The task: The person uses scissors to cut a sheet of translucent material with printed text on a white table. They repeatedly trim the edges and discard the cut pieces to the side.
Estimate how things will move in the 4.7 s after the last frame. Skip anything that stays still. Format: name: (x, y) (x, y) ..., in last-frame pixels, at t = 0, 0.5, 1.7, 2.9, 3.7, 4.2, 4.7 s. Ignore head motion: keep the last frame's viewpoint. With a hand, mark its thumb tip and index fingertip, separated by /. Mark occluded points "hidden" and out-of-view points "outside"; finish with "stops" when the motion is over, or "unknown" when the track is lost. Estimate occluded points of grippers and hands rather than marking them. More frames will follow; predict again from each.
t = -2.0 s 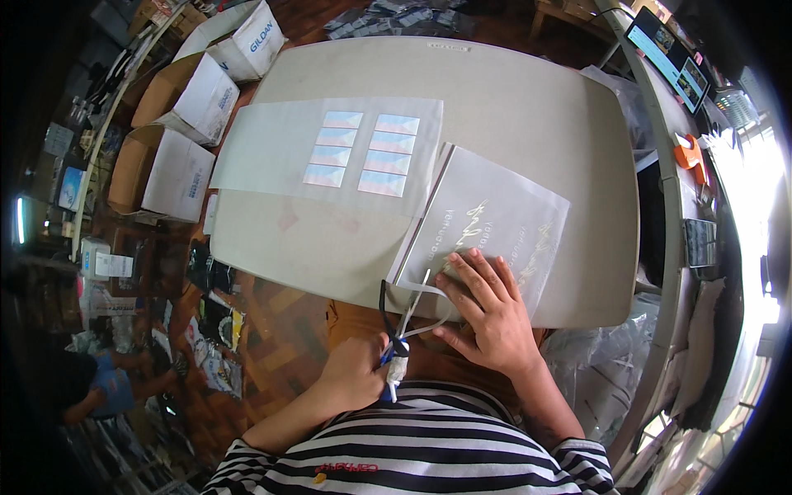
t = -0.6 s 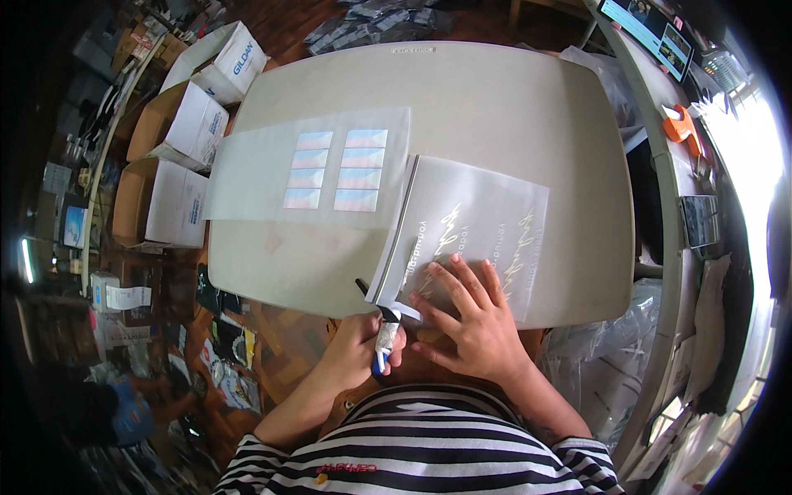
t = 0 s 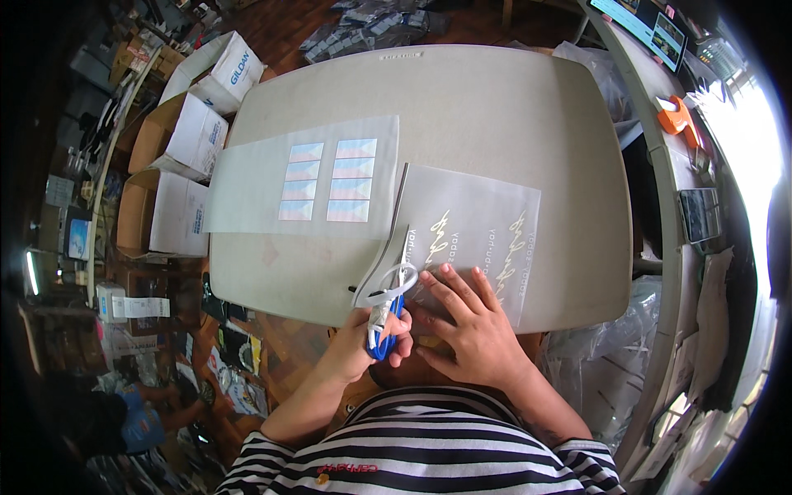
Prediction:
blue-handled scissors: (389, 307) (388, 259) (408, 360) (425, 280) (418, 265) (417, 273) (424, 262)
translucent film with gold lettering: (464, 245) (467, 245) (486, 249) (494, 248) (496, 249) (490, 253) (494, 257)
left hand: (404, 322)/(406, 328) (401, 279)/(399, 279) (409, 383)/(400, 392) (437, 302)/(435, 312) (428, 291)/(424, 296) (424, 288)/(423, 307) (438, 279)/(436, 291)
right hand: (425, 350)/(415, 315) (431, 342)/(416, 306) (448, 346)/(454, 291) (452, 339)/(445, 304) (451, 340)/(448, 295) (449, 298)/(463, 237) (447, 305)/(461, 243)

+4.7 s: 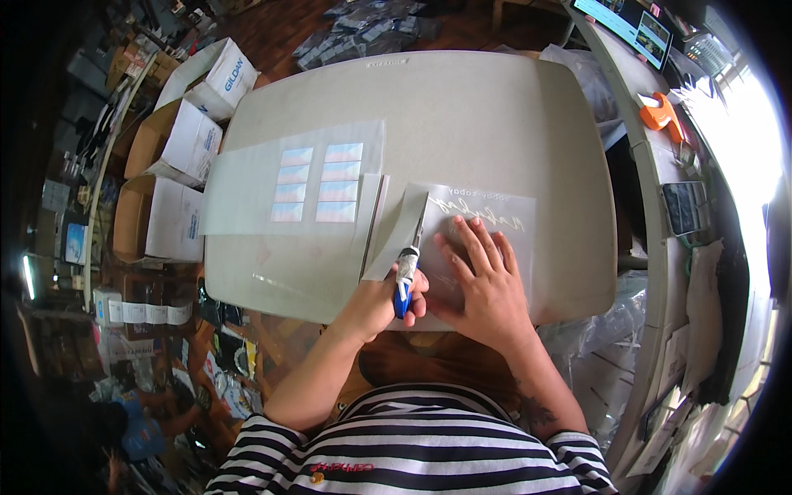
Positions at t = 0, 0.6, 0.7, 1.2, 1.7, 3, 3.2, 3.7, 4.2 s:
blue-handled scissors: (408, 260) (383, 339) (377, 327) (395, 368) (418, 350) (434, 294) (441, 273) (436, 310) (353, 338)
translucent film with gold lettering: (476, 254) (468, 239) (461, 241) (460, 239) (463, 239) (464, 244) (468, 242) (541, 222) (544, 226)
translucent cutout with gold lettering: hidden hidden hidden hidden hidden hidden hidden (418, 122) (458, 161)
left hand: (422, 276)/(422, 288) (390, 363)/(391, 362) (388, 351)/(391, 351) (389, 386)/(388, 388) (416, 363)/(412, 372) (442, 307)/(435, 329) (450, 285)/(445, 308) (439, 337)/(437, 345) (365, 364)/(375, 364)
right hand: (433, 302)/(445, 241) (464, 303)/(466, 260) (460, 301)/(462, 264) (456, 299)/(459, 278) (461, 301)/(460, 277) (451, 335)/(446, 295) (447, 333)/(450, 301) (507, 263)/(523, 250) (415, 196)/(432, 170)

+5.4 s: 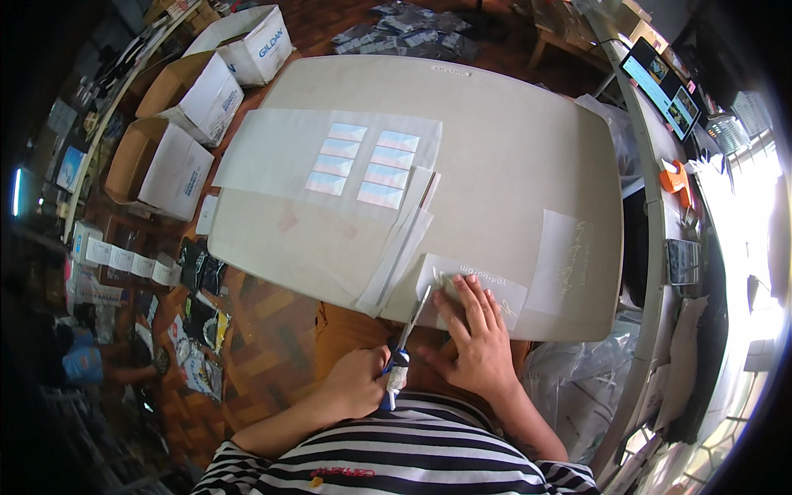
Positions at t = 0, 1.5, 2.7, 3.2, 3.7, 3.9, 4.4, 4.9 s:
blue-handled scissors: (400, 356) (404, 299) (363, 193) (459, 318) (411, 297) (418, 293) (374, 327) (378, 370)
translucent sheet with colored labels: (332, 161) (332, 161) (363, 169) (596, 282) hidden (663, 488) (687, 465) hidden
translucent film with gold lettering: (563, 265) (563, 265) (563, 265) (563, 265) (563, 265) (563, 265) (563, 265) (478, 235)
translucent cutout with gold lettering: (471, 292) (692, 360) hidden hidden hidden hidden hidden hidden
left hand: (399, 377)/(391, 370) (393, 327)/(398, 335) (377, 213)/(350, 193) (473, 323)/(466, 309) (440, 307)/(428, 304) (436, 308)/(424, 307) (390, 347)/(395, 342) (385, 386)/(367, 392)
right hand: (425, 349)/(438, 296) (684, 366)/(694, 358) (560, 433)/(572, 415) (561, 289)/(567, 255) unknown

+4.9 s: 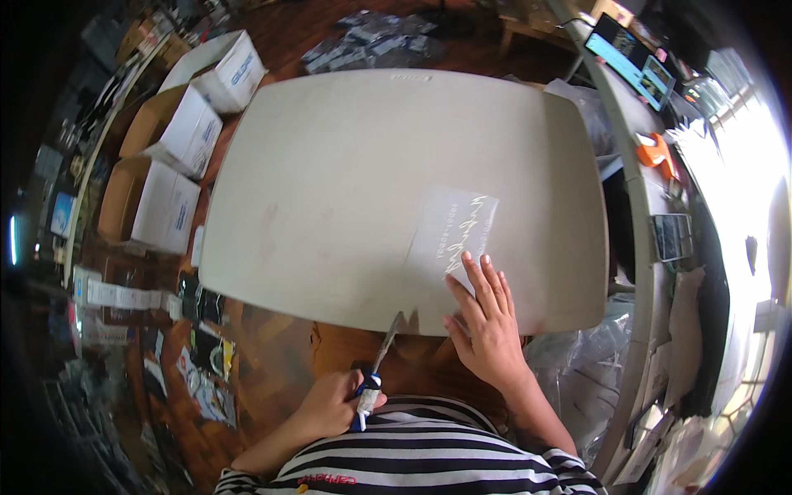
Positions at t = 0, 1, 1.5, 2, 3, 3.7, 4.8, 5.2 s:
blue-handled scissors: (372, 381) (390, 367) (388, 366) (389, 341) (398, 246) (373, 377) (381, 362) (381, 317)
translucent film with gold lettering: (454, 238) (430, 256) (429, 255) (434, 255) (438, 246) (452, 285) (446, 295) (460, 303)
left hand: (381, 396)/(365, 403) (392, 379)/(382, 383) (398, 380)/(388, 388) (404, 352)/(402, 366) (413, 262)/(411, 276) (380, 390)/(370, 399) (385, 376)/(379, 390) (392, 332)/(391, 345)
right hand: (452, 316)/(455, 274) (418, 349)/(418, 302) (421, 343)/(413, 307) (421, 341)/(412, 305) (418, 341)/(415, 313) (423, 341)/(446, 290) (417, 352)/(411, 308) (428, 346)/(411, 311)

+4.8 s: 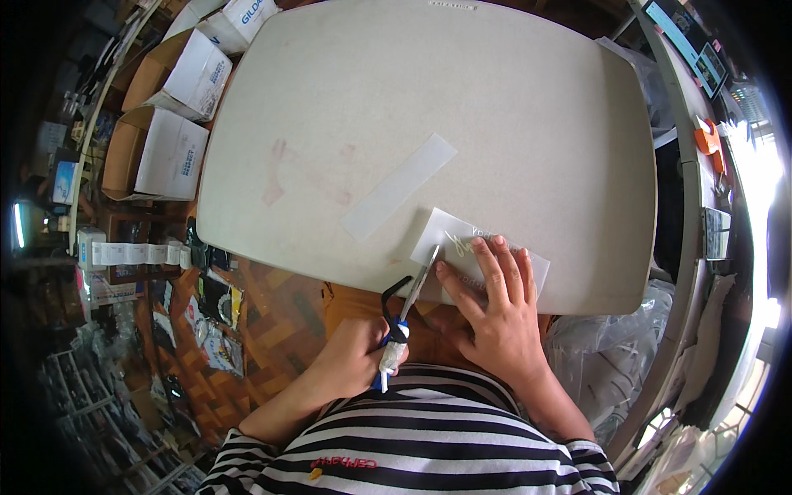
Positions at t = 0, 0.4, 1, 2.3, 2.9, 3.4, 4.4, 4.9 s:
blue-handled scissors: (398, 330) (403, 279) (416, 303) (413, 255) (349, 242) (302, 268) (411, 323) (408, 330)
translucent film with gold lettering: (480, 257) (495, 268) (707, 350) hidden hidden hidden hidden hidden
second translucent sheet with colored labels: hidden hidden hidden hidden hidden (447, 149) (376, 170) (376, 189)
left hand: (403, 347)/(395, 362) (416, 299)/(412, 312) (404, 330)/(407, 337) (415, 305)/(425, 295) (373, 289)/(379, 280) (331, 297)/(336, 284) (421, 344)/(407, 346) (420, 340)/(416, 351)
right hand: (441, 320)/(439, 271) (453, 314)/(438, 274) (697, 364)/(713, 352) (752, 304)/(765, 299) (766, 277)/(762, 280) (423, 185)/(416, 166) (454, 261)/(458, 241) (458, 294)/(465, 255)

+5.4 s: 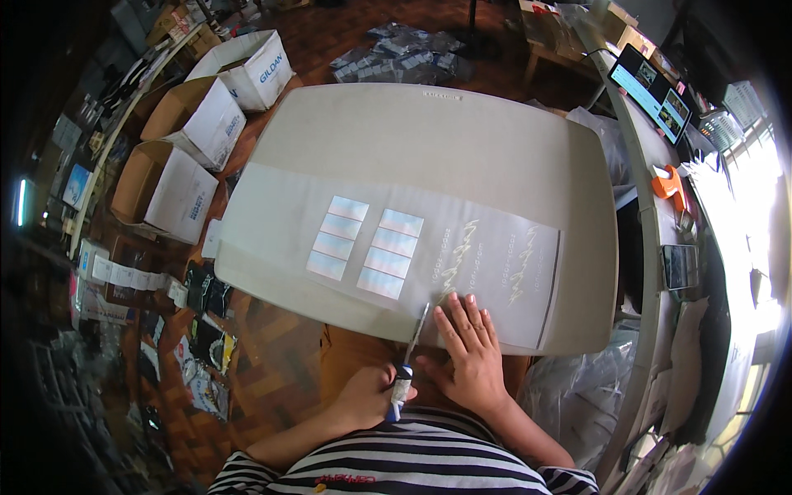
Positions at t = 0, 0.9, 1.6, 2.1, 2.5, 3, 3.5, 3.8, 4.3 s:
blue-handled scissors: (403, 375) (399, 367) (406, 314) (422, 258) (469, 253) (511, 326) (411, 340) (407, 356) (434, 313)
second translucent sheet with colored labels: (371, 247) (371, 250) (365, 246) (354, 227) (381, 205) (378, 167) (332, 188) (713, 182) (677, 484)
gold-lettered film with dark edge stripe: hidden hidden hidden (504, 272) (533, 287) (549, 259) (550, 273) stops
left hand: (410, 392)/(397, 398) (411, 377)/(406, 388) (421, 330)/(419, 340) (436, 273)/(432, 285) (482, 262)/(480, 277) (517, 341)/(509, 354) (420, 367)/(422, 368) (413, 388)/(414, 389) (435, 352)/(426, 361)
right hand: (424, 358)/(439, 310) (431, 351)/(426, 317) (422, 355)/(422, 321) (426, 350)/(424, 319) (454, 356)/(450, 327) (515, 287)/(521, 276) (384, 203)/(378, 193) (739, 255)/(745, 232) unknown

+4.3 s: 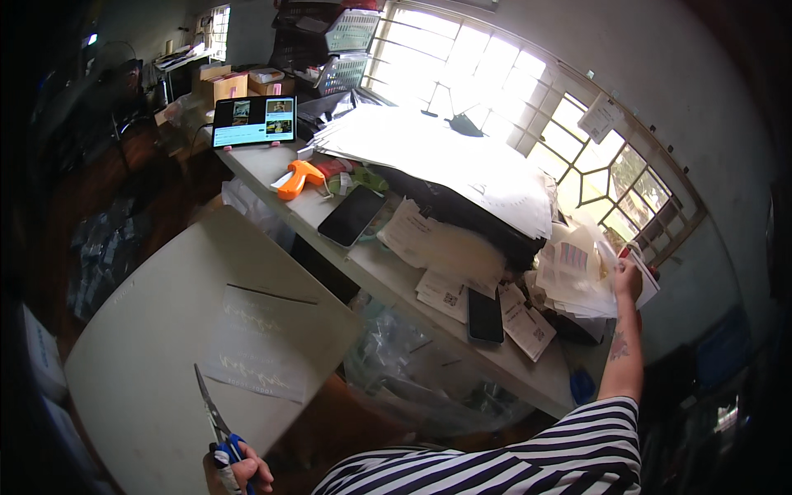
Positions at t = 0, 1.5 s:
blue-handled scissors: (223, 439) (284, 490)
gold-lettered film with dark edge stripe: (262, 340) (215, 393)
left hand: (252, 457)/(256, 466) (296, 490)/(305, 494)
right hand: (617, 264)/(620, 261) (261, 441)/(234, 429)

